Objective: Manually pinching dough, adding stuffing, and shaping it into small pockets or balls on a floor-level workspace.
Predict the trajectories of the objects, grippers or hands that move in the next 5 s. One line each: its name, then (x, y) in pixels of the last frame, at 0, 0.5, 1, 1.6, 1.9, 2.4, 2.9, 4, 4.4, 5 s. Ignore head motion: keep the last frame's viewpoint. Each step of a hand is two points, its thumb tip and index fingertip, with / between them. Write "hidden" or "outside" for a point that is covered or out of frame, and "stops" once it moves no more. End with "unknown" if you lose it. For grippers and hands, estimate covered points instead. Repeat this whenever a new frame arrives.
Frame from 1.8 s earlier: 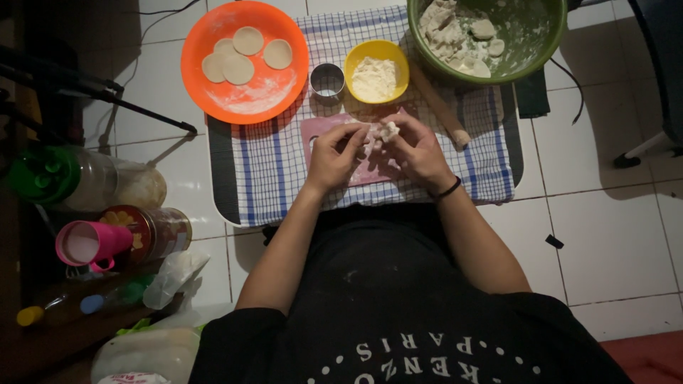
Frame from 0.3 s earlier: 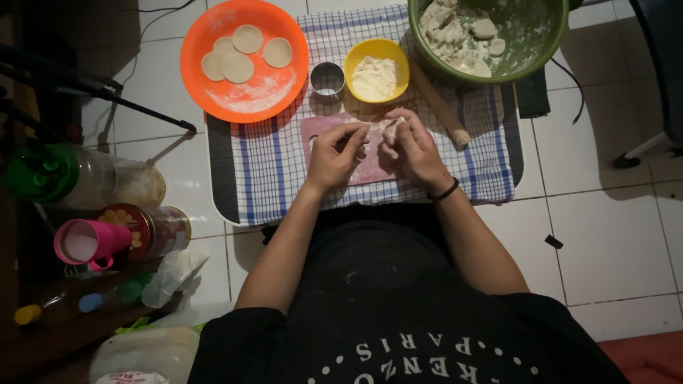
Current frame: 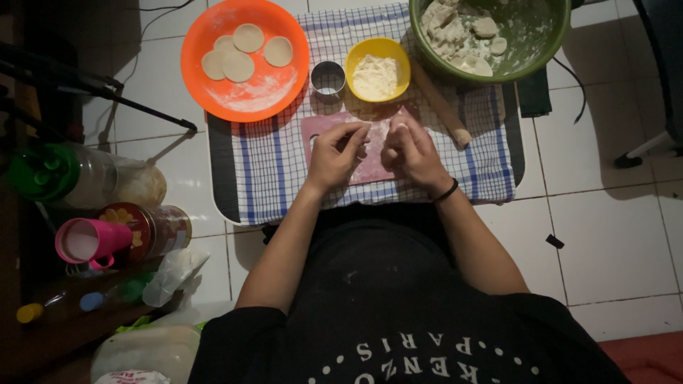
left hand: (365, 129)/(369, 126) (364, 130)/(368, 128) (364, 130)/(368, 128) (366, 131)/(369, 130) (368, 132)/(371, 133) (369, 134)/(366, 146) (371, 136)/(365, 138) (363, 126)/(366, 128) stops
right hand: (402, 123)/(391, 133) (392, 132)/(390, 105) (395, 128)/(384, 145) (397, 126)/(383, 133) (383, 135)/(379, 121) (395, 128)/(385, 134) (398, 127)/(388, 135) (397, 124)/(383, 108) (391, 131)/(382, 115) (404, 130)/(393, 141)

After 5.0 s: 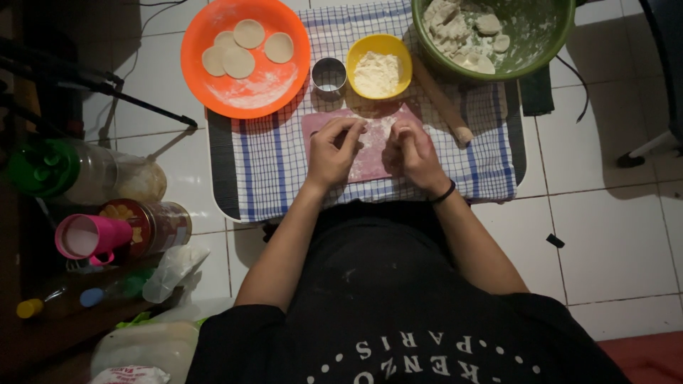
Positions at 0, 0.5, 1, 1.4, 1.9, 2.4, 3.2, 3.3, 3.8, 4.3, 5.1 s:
small white dough lump: (401, 131) (392, 123) (400, 125) (402, 130) (384, 127) (390, 128) (402, 127) (399, 133) (385, 127) (395, 128) (394, 134)
right hand: (405, 127)/(394, 139) (395, 129)/(387, 112) (409, 118)/(396, 107) (403, 124)/(392, 136) (389, 130)/(387, 114) (385, 136)/(385, 114) (404, 126)/(393, 125) (400, 129)/(390, 139) (388, 130)/(381, 113) (402, 120)/(388, 116) (397, 132)/(381, 140)

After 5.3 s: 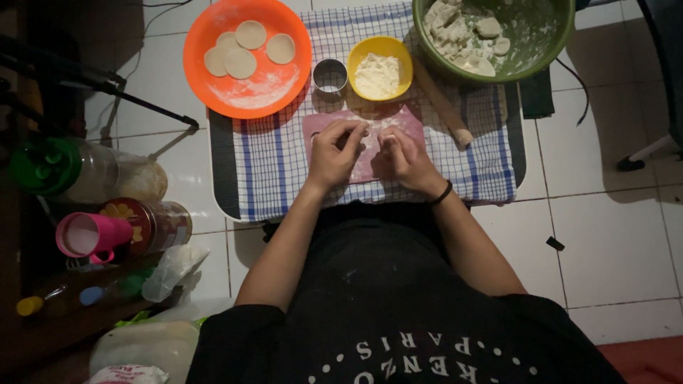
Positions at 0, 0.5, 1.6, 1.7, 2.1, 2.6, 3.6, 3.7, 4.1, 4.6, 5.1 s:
small white dough lump: (388, 137) (388, 133) (398, 129) (395, 137) (391, 128) (396, 126) (399, 127) (397, 127) (396, 130) (373, 120) (366, 76)
right hand: (388, 138)/(379, 150) (386, 136)/(381, 122) (399, 124)/(390, 138) (403, 121)/(395, 133) (390, 133)/(378, 121) (393, 127)/(386, 120) (414, 113)/(385, 108) (409, 116)/(386, 106) (395, 126)/(388, 123) (372, 125)/(371, 108) (372, 78)/(372, 72)

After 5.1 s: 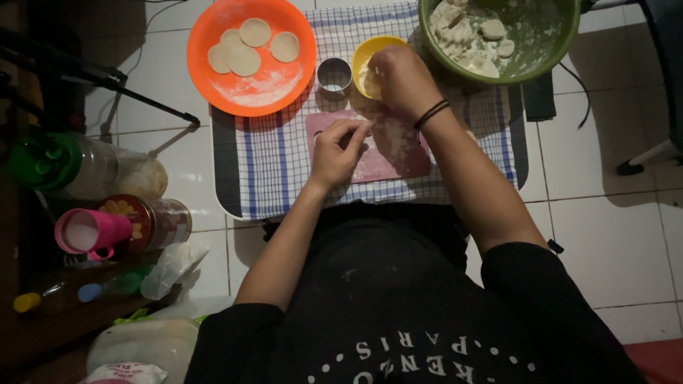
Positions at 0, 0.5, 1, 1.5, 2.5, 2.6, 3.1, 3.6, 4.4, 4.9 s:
small white dough lump: (372, 77) (375, 71) (386, 71) (392, 133) (392, 133) (390, 132) (317, 133) (314, 130) (327, 137) (329, 139)
left hand: (367, 130)/(370, 129) (367, 130)/(370, 129) (368, 133)/(371, 131) (371, 129)/(373, 133) (389, 159)/(385, 127) (381, 154)/(388, 129) (323, 140)/(327, 127) (320, 131)/(327, 125) (337, 140)/(340, 133) (338, 140)/(341, 134)
right hand: (379, 79)/(379, 73) (369, 81)/(368, 69) (376, 76)/(387, 63) (397, 124)/(385, 124) (375, 145)/(388, 119) (372, 145)/(385, 115) (386, 85)/(379, 76) (386, 90)/(391, 80) (379, 131)/(372, 131) (378, 116)/(379, 120)

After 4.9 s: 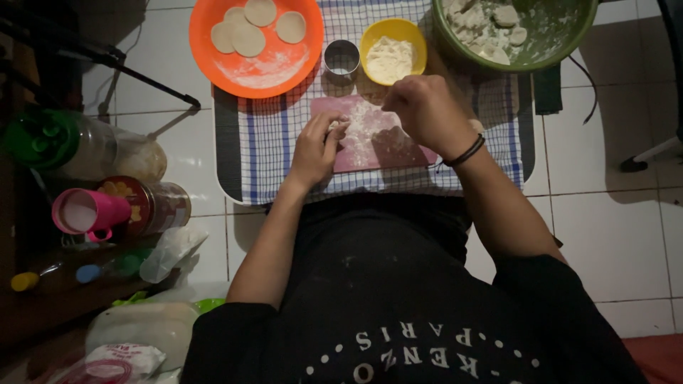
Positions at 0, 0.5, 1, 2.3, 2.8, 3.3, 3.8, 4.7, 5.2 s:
small white dough lump: (336, 126) (339, 129) (376, 117) (417, 125) (411, 125) (430, 130) (432, 125) (411, 130) (419, 119)
left hand: (346, 127)/(349, 121) (341, 132)/(346, 127) (386, 129)/(383, 103) (348, 112)/(342, 94) (348, 114)/(344, 99) (347, 113)/(343, 98) (351, 114)/(347, 103) stops
right hand: (388, 103)/(388, 107) (385, 50)/(391, 48) (400, 95)/(392, 91) (409, 127)/(406, 115) (419, 121)/(406, 120) (449, 114)/(419, 121) (421, 121)/(423, 115) (416, 125)/(406, 118) (428, 114)/(417, 106)

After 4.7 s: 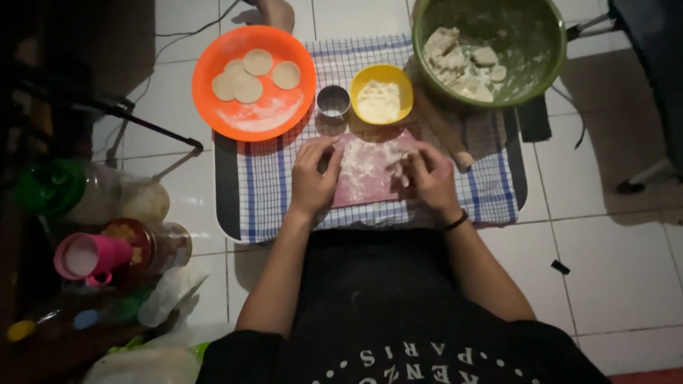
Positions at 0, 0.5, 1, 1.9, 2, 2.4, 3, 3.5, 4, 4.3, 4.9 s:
small white dough lump: (403, 161) (410, 151) (412, 155) (409, 156) (410, 152) (403, 151) (405, 160) (411, 155) (413, 149) (410, 151) (416, 148)
right hand: (407, 156)/(397, 150) (418, 145)/(407, 138) (414, 150)/(402, 141) (417, 145)/(404, 141) (420, 144)/(406, 133) (400, 161)/(399, 130) (406, 157)/(403, 154) (406, 156)/(402, 144) (409, 152)/(406, 129) (405, 155)/(397, 127) (404, 154)/(407, 129)

